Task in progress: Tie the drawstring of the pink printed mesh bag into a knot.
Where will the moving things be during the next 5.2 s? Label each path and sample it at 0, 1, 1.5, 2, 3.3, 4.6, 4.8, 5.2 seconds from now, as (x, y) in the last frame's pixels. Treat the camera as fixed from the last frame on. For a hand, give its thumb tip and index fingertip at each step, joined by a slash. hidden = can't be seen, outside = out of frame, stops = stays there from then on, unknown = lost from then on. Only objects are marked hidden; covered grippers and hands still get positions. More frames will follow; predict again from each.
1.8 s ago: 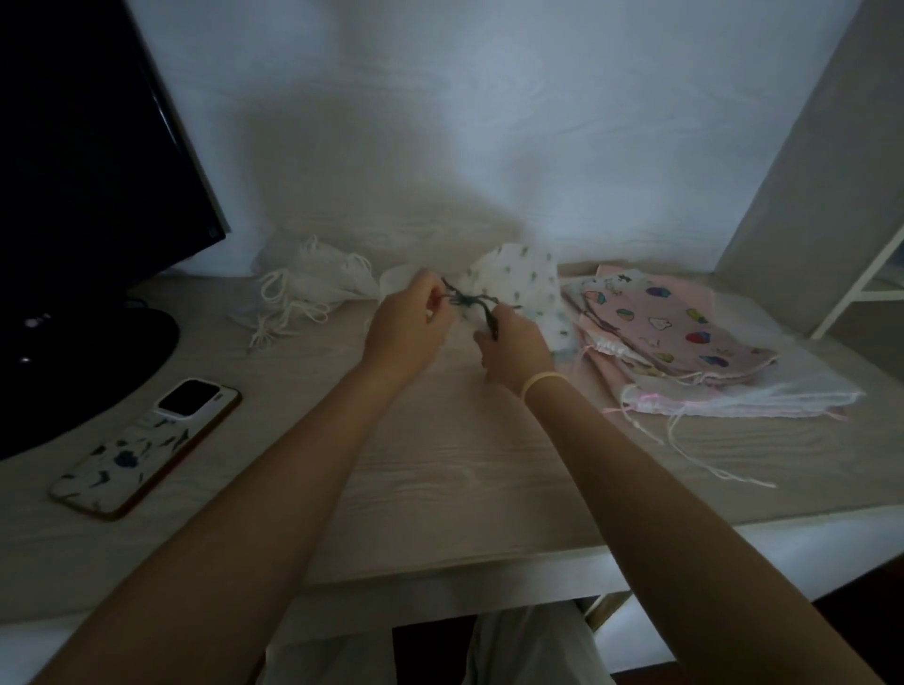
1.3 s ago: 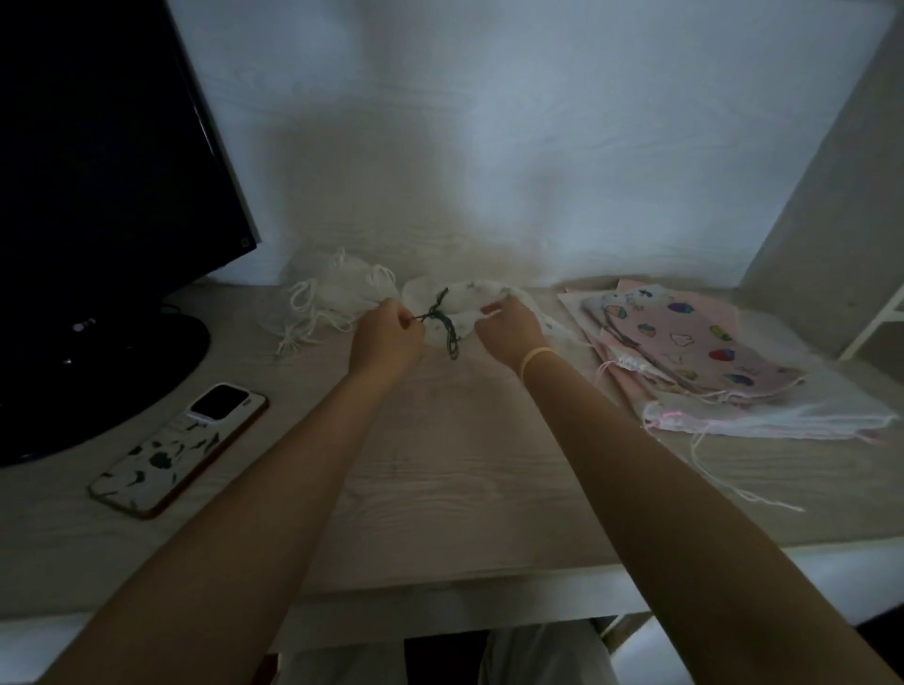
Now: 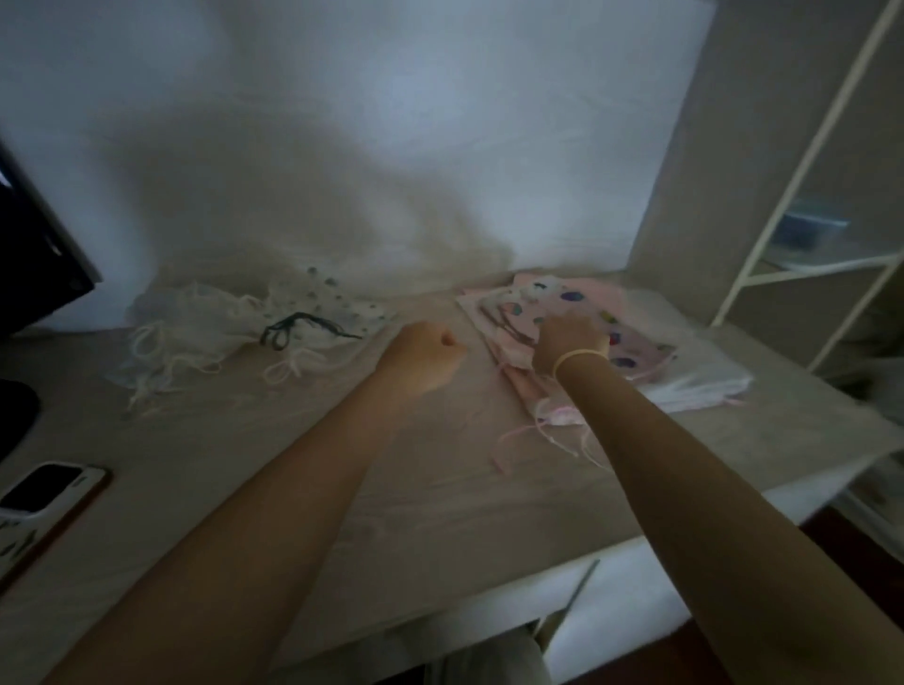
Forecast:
pink fruit-print drawstring bag: (586, 319) (407, 355) (420, 361) (419, 373) (409, 388) (432, 395) (438, 397) (439, 407)
left hand: (451, 346)/(447, 362) (369, 342)/(387, 340) (378, 380)/(381, 402) (360, 347)/(347, 374) (386, 283)/(388, 323) (411, 359)/(421, 379) (415, 366)/(426, 387) (448, 364)/(450, 390)
right hand: (545, 345)/(553, 335) (432, 409)/(451, 327) (460, 367)/(477, 372) (485, 349)/(471, 349) (457, 269)/(452, 290) (443, 319)/(444, 334) (455, 307)/(438, 296) (416, 327)/(394, 303)

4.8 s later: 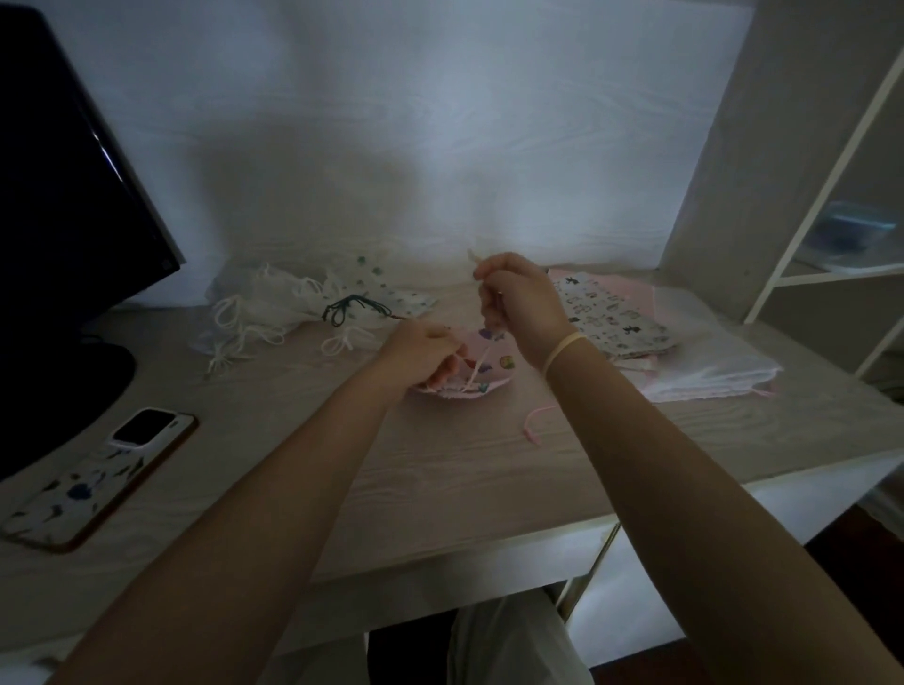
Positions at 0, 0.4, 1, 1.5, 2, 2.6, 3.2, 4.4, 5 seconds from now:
pink fruit-print drawstring bag: (477, 362) (477, 370) (458, 357) (455, 359) (454, 370) (451, 357) (443, 356) (460, 312) (439, 327)
left hand: (455, 341)/(464, 359) (485, 339)/(487, 360) (441, 319)/(455, 325) (448, 319)/(461, 331) (444, 310)/(458, 322) (432, 307)/(442, 317) (396, 321)/(401, 349) (446, 331)/(451, 340) (454, 351)/(455, 352)
right hand: (493, 288)/(478, 277) (457, 305)/(438, 284) (469, 342)/(471, 350) (466, 327)/(462, 319) (454, 354)/(443, 356) (493, 306)/(495, 314) (466, 334)/(476, 346) (461, 342)/(455, 338) (456, 336)/(449, 328)

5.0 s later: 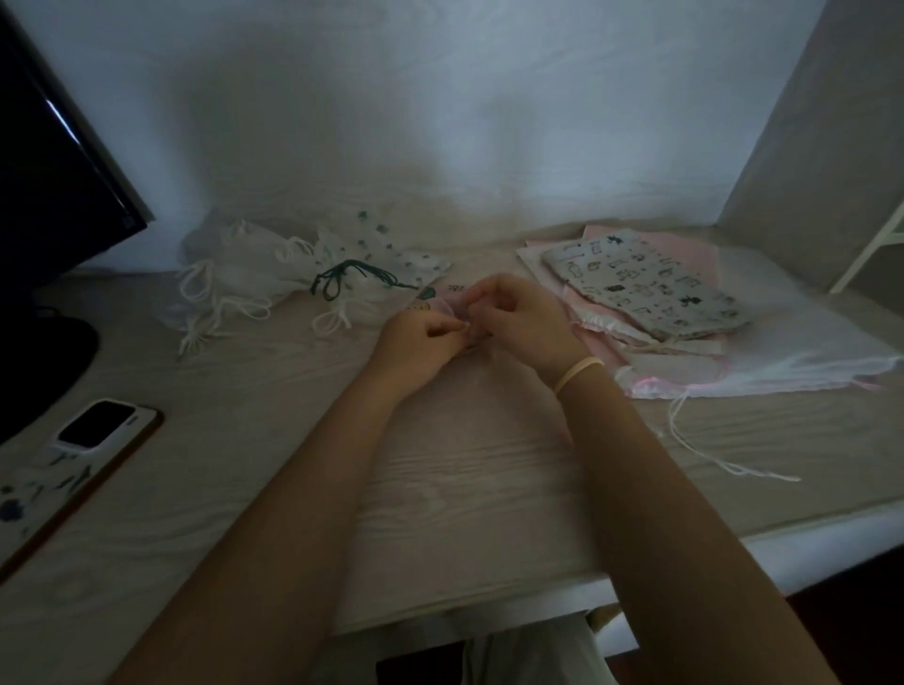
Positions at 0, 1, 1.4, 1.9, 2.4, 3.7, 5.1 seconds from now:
pink fruit-print drawstring bag: (455, 301) (460, 309) (455, 309) (449, 300) (455, 296) (470, 330) (448, 366)
left hand: (474, 330)/(474, 331) (454, 310)/(455, 334) (458, 315)/(441, 309) (466, 323)/(456, 321) (450, 320)/(446, 315) (448, 345)/(436, 357) (398, 351)/(378, 342)
right hand: (475, 312)/(467, 302) (471, 323)/(469, 318) (459, 339)/(463, 324) (465, 323)/(463, 312) (459, 319)/(461, 326) (487, 306)/(478, 301) (458, 352)/(476, 330)

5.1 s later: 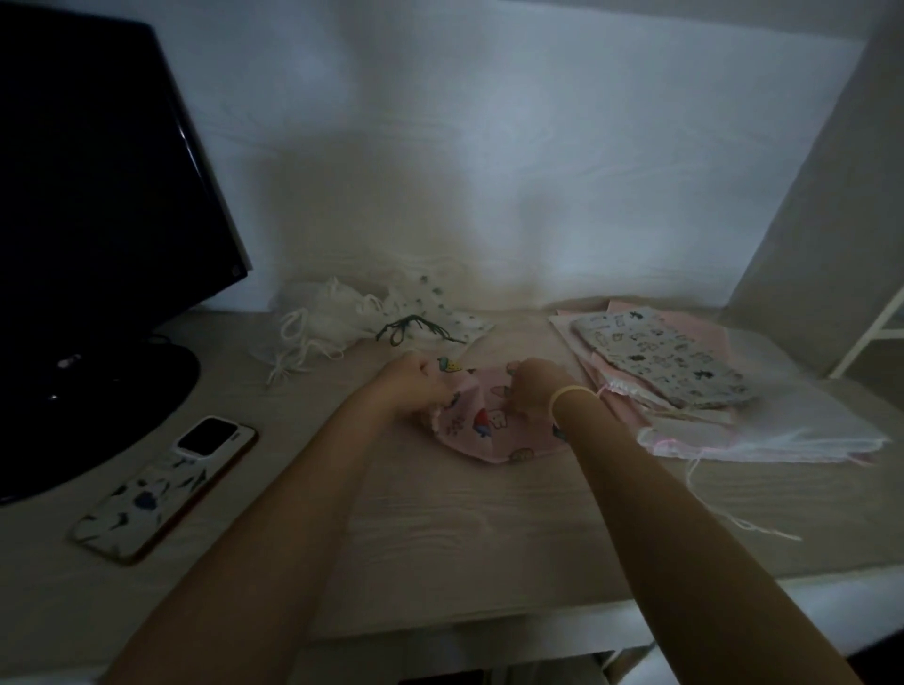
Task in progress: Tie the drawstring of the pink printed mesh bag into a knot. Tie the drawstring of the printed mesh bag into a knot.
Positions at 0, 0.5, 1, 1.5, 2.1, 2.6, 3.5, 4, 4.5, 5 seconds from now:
pink fruit-print drawstring bag: (490, 414) (486, 407) (364, 286) (351, 288) stops
white drawstring bag with small dark prints: (658, 357) (658, 357) (658, 357) (658, 357) (593, 334) (512, 364) (514, 371) (516, 374) (530, 391) (519, 404)
left hand: (455, 397)/(439, 388) (446, 368)/(430, 340) (333, 283)/(316, 274) (469, 297)/(468, 310) (551, 360)/(558, 367) (499, 350)/(512, 344) (468, 342)/(449, 376) (453, 353)/(447, 361) (502, 326)/(520, 344) (506, 314)/(529, 367)
right hand: (501, 402)/(515, 385) (506, 404)/(520, 411) (409, 290)/(416, 267) (546, 317)/(541, 311) (615, 336)/(615, 343) (523, 398)/(539, 355) (586, 347)/(594, 364) (659, 324)/(626, 310) (614, 317)/(608, 317) (513, 362)/(499, 345)

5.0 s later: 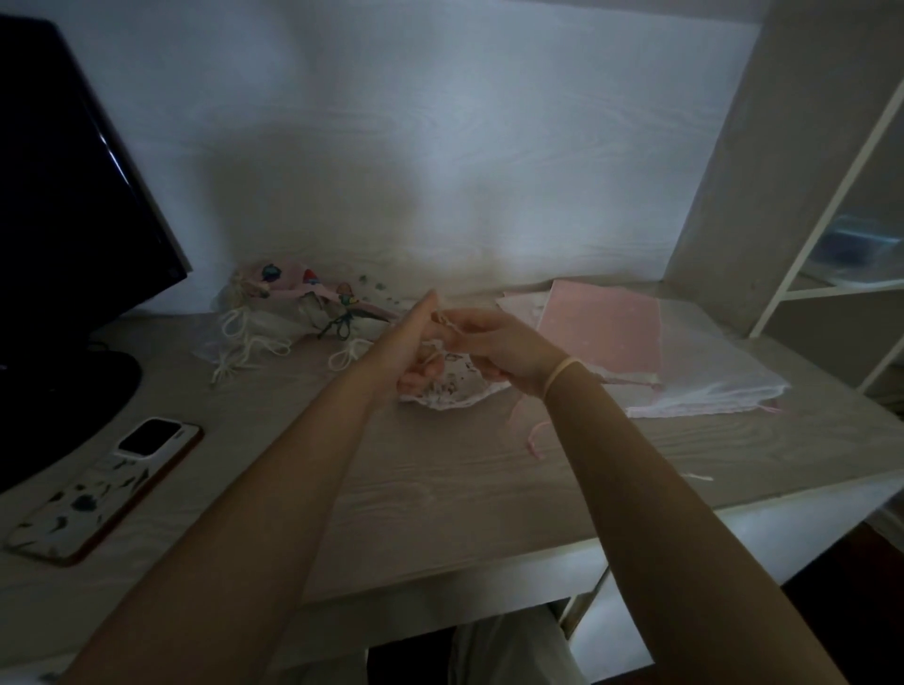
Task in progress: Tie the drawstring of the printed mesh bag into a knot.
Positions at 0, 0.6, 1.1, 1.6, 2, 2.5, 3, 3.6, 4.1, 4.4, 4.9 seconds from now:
white drawstring bag with small dark prints: (459, 380) (473, 374) (474, 398) (468, 364) (477, 362) (468, 374) (452, 370) (448, 380) (445, 384) (443, 384) (464, 367)
left hand: (436, 294)/(463, 344) (435, 358)/(442, 385) (447, 294)/(461, 371) (447, 331)/(456, 347) (451, 365)/(458, 388) (476, 358)/(463, 385) (442, 340)/(451, 347) (446, 346)/(458, 352) (458, 350)/(456, 361) (449, 338)/(462, 343) (427, 342)/(437, 351)
right hand: (447, 340)/(435, 325) (507, 304)/(505, 310) (442, 355)/(434, 333) (500, 327)/(500, 300) (488, 269)/(479, 272) (471, 331)/(451, 319) (459, 356)/(473, 371) (461, 367)/(465, 369) (471, 359)/(464, 359) (458, 365)/(464, 381) (514, 310)/(522, 320)

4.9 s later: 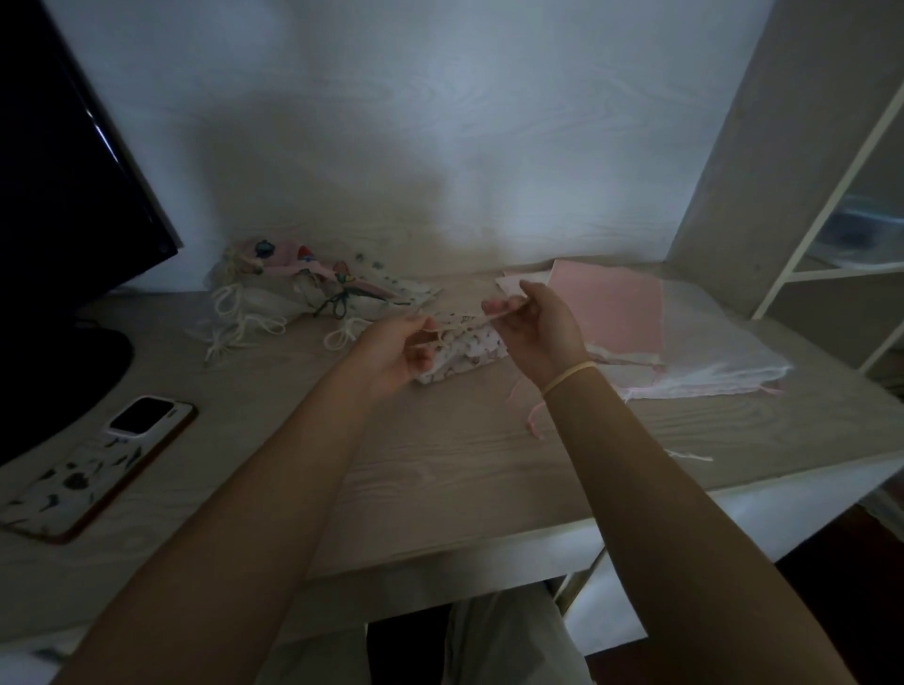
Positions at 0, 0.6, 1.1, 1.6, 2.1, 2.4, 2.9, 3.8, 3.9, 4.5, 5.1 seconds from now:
white drawstring bag with small dark prints: (463, 346) (453, 348) (452, 347) (456, 351) (478, 355) (474, 351) (472, 362) (463, 362) (462, 363) (451, 358) (459, 361)
left hand: (425, 321)/(435, 330) (420, 314)/(429, 323) (438, 327)/(436, 347) (445, 311)/(454, 322) (463, 340)/(462, 350) (460, 335)/(463, 349) (449, 333)/(457, 344) (462, 339)/(448, 333) (465, 350)/(448, 335) (463, 330)/(458, 325) (452, 340)/(453, 331)
right hand: (515, 289)/(523, 298) (461, 354)/(468, 339) (469, 336)/(471, 325) (462, 338)/(464, 332) (476, 303)/(465, 302) (463, 301)/(460, 257) (465, 338)/(459, 336) (463, 338)/(463, 332) (463, 339)/(459, 330) (466, 321)/(465, 316) (464, 328)/(459, 331)

